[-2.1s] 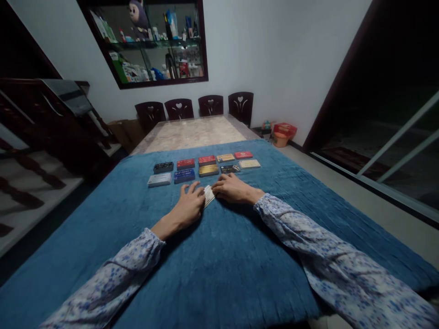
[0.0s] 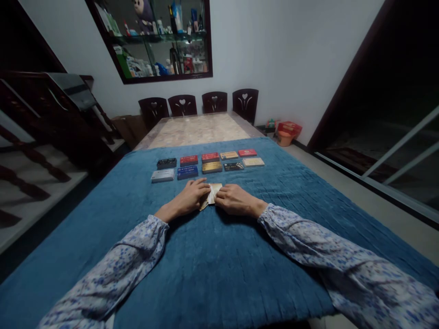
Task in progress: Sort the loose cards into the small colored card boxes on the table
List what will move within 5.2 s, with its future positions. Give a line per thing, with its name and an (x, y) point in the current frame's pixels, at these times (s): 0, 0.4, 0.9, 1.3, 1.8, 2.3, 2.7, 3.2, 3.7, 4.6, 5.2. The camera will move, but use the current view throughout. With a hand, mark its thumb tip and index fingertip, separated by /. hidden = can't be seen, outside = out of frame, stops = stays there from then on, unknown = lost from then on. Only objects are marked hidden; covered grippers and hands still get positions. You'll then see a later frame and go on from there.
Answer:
black card with pale back: (214, 192) (216, 192) (221, 190) (222, 189) (228, 189) (227, 182) (228, 182) (228, 181) (229, 181) (233, 178) (232, 166)
left hand: (200, 199)/(214, 194) (202, 199)/(215, 194) (212, 195)/(219, 195) (214, 192)/(218, 193) (217, 188)/(224, 186) (214, 184)/(226, 178) (213, 185)/(227, 179) (215, 185)/(228, 174) (218, 187)/(226, 177) (225, 186)/(227, 177) (225, 174)/(226, 168)
right hand: (216, 202)/(218, 203) (219, 201)/(219, 202) (231, 195)/(226, 198) (231, 194)/(227, 197) (238, 187)/(229, 186) (238, 184)/(229, 180) (239, 184)/(230, 180) (238, 187)/(228, 175) (236, 188)/(227, 174) (241, 185)/(235, 178) (241, 171)/(237, 169)

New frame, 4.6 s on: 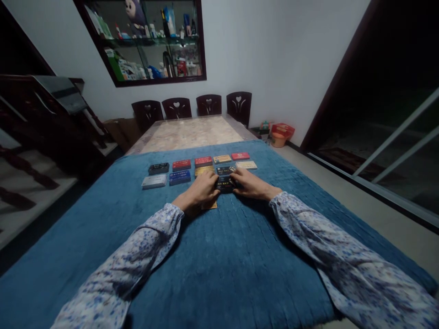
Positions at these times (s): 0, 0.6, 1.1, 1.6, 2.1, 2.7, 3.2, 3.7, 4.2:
black card with pale back: (225, 184) (225, 170) (225, 167) (226, 166) (225, 167) (225, 166) (224, 170) stops
black card with yellow back: (213, 205) (213, 205) (213, 205) (213, 205) (213, 205) (213, 205) (213, 205) (207, 197) (203, 199)
left hand: (218, 191)/(220, 181) (218, 178)/(220, 173) (219, 176)/(220, 172) (218, 176)/(220, 174) (219, 176)/(221, 173) (215, 175)/(220, 174) (203, 186)/(208, 187) (201, 191)/(203, 195) (202, 193)/(203, 197)
right hand: (234, 190)/(229, 183) (234, 176)/(231, 173) (234, 173)/(230, 170) (236, 173)/(230, 171) (237, 172)/(229, 171) (235, 170)/(232, 169) (224, 183)/(226, 180) (204, 206)/(212, 194) (202, 208)/(207, 195)

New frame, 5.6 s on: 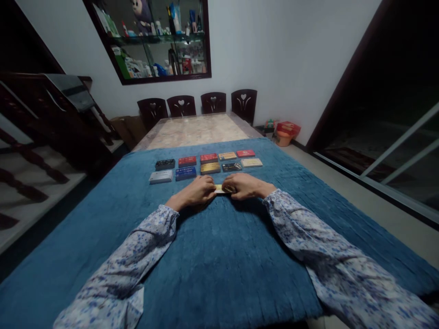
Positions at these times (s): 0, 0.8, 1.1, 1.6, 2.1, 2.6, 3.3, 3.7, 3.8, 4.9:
black card with yellow back: (219, 189) (223, 183) (222, 180) (222, 179) (223, 178) (222, 178) (226, 172) (233, 164) stops
left hand: (215, 194)/(213, 196) (215, 184)/(216, 187) (212, 180)/(220, 178) (211, 182)/(220, 177) (213, 184)/(221, 174) (215, 186)/(221, 173) (220, 180)/(222, 169) (225, 173)/(226, 166) (225, 172)/(226, 165) (221, 172)/(224, 169)
right hand: (233, 195)/(226, 195) (231, 181)/(225, 181) (232, 179)/(223, 176) (232, 180)/(225, 175) (233, 182)/(224, 174) (232, 184)/(222, 174) (235, 179)/(229, 171) (240, 170)/(237, 168) stops

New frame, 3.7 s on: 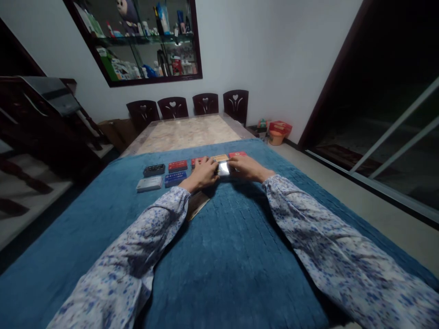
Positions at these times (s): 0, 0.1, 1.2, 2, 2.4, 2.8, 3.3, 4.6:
left hand: (217, 177)/(218, 170) (217, 176)/(218, 169) (214, 176)/(217, 173) (212, 174)/(218, 172) (200, 186)/(208, 183) (195, 196)/(199, 195) (198, 208)/(192, 209) (196, 206)/(197, 210)
right hand: (232, 173)/(229, 171) (232, 172)/(230, 170) (232, 172)/(227, 171) (232, 173)/(226, 171) (231, 171)/(227, 170) (226, 177)/(225, 179) (210, 195)/(202, 192) (210, 199)/(207, 201)

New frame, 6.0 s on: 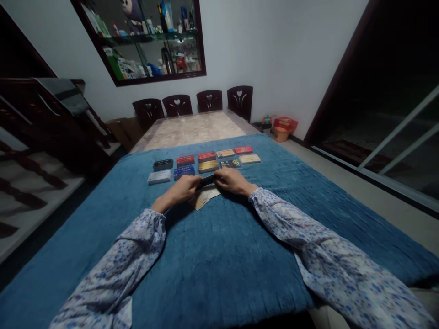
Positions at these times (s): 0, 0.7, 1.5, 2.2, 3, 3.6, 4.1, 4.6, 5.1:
black card with cream back: (209, 180) (209, 177) (209, 177) (212, 175) (214, 174) (216, 173) (225, 164) (229, 160) (229, 160)
left hand: (197, 186)/(201, 189) (200, 184)/(206, 184) (206, 182)/(207, 178) (203, 179)/(208, 175) (206, 182)/(210, 172) (211, 183)/(212, 172) (219, 173)/(220, 164) (222, 170)/(224, 164) (220, 170)/(223, 167)
right hand: (216, 180)/(216, 182) (214, 171)/(211, 171) (210, 177)/(208, 177) (222, 175)/(216, 173) (223, 181)/(212, 170) (224, 179)/(218, 171) (235, 169)/(229, 166) (239, 165)/(233, 163) (238, 167)/(233, 166)

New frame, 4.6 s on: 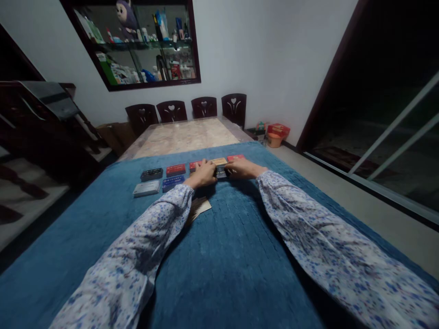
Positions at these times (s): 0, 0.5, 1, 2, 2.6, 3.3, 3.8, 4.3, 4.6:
dark card with cream back: (204, 206) (204, 206) (204, 206) (204, 206) (204, 206) (198, 206) (198, 204) (198, 198) (198, 197)
left hand: (214, 180)/(217, 174) (212, 180)/(215, 177) (211, 180)/(215, 176) (198, 193)/(203, 191) (189, 207)/(190, 211) (192, 219)/(188, 220) (190, 213)/(189, 220) (186, 205)/(189, 211) (185, 203)/(192, 205)
right hand: (231, 175)/(225, 173) (231, 177)/(226, 175) (232, 176)/(224, 175) (231, 173)/(228, 173) (215, 192)/(209, 191) (209, 211)/(204, 210) (206, 206)/(202, 207) (206, 197)/(203, 200) (207, 195)/(205, 199)

